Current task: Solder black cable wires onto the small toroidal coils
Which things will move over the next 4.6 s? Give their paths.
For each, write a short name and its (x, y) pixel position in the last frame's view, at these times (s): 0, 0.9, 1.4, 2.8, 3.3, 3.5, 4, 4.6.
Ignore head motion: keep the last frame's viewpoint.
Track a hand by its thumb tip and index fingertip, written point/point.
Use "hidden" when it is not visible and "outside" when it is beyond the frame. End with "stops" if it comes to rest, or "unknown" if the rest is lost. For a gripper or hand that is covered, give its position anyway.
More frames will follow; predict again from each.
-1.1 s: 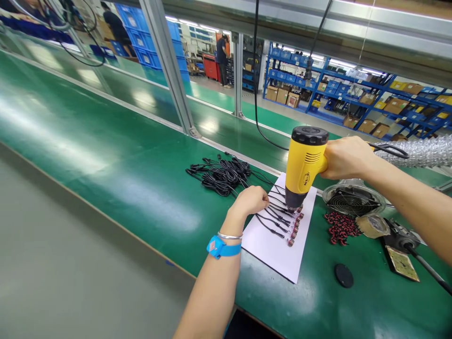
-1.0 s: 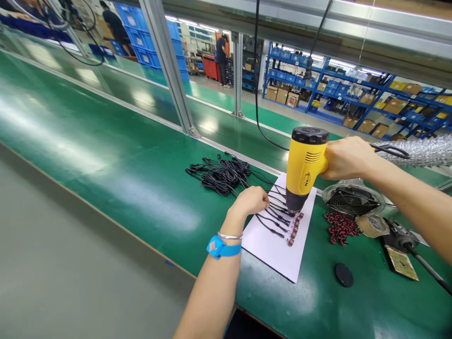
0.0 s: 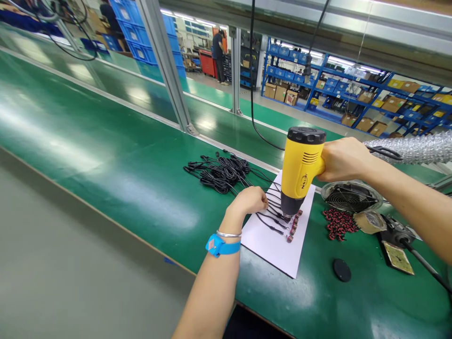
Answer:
left hand: (265, 207)/(267, 209) (263, 207)/(265, 208) (260, 204)/(262, 206) (257, 200)/(259, 204) (256, 200)/(258, 203) (257, 200)/(258, 203) (257, 201)/(259, 205) (259, 221)/(263, 225)
right hand: (315, 172)/(318, 163) (314, 171)/(316, 162) (314, 174)/(314, 164) (311, 177)/(307, 166) (311, 177)/(310, 167) (312, 178)/(310, 168) (315, 175)/(312, 164) (318, 178)/(314, 163)

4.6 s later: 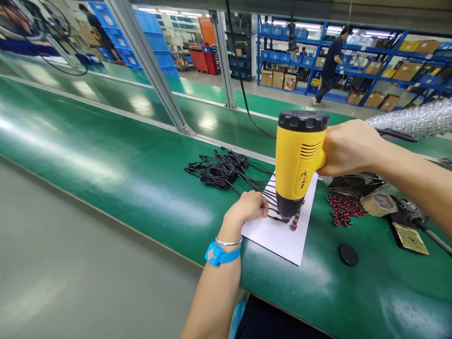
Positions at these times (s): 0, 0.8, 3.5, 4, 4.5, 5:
yellow heat gun: (299, 160) (296, 158) hidden (315, 130) (318, 126) (323, 135)
left hand: (261, 213)/(265, 217) (261, 214)/(265, 217) (249, 170)/(251, 171) (246, 169)/(248, 170) (245, 168)/(247, 170) (235, 165)/(240, 166)

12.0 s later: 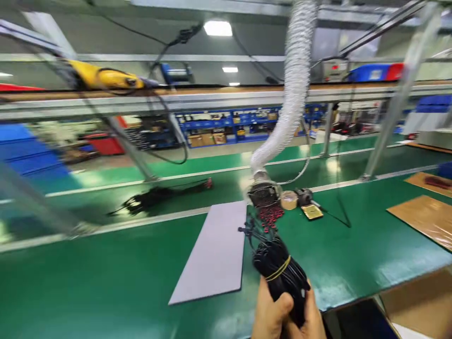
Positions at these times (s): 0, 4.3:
black cable bundle with bare ends: (281, 273) (95, 315)
yellow rubber band: (279, 269) (171, 207)
left hand: (287, 294)/(283, 267) (82, 321)/(101, 299)
right hand: (277, 317)/(288, 274) outside

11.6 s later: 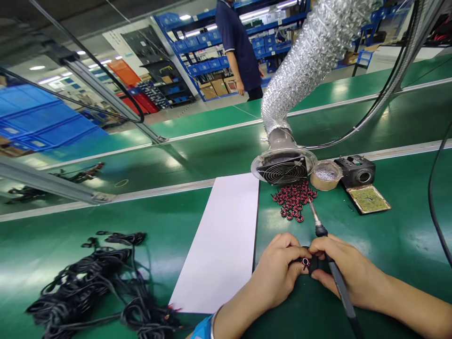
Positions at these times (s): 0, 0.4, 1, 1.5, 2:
single black cable: (191, 330) (184, 331) (188, 336) (211, 322) (221, 317)
soldering iron: (331, 259) (332, 264) (328, 263) (327, 276) (330, 275)
left hand: (305, 267)/(316, 262) (299, 271)/(297, 271) (298, 254)/(297, 266) (303, 276)/(299, 286) (301, 270)/(306, 282)
right hand: (323, 267)/(313, 258) (316, 260)/(311, 264) (321, 258)/(302, 246) (321, 280)/(306, 278) (325, 274)/(311, 276)

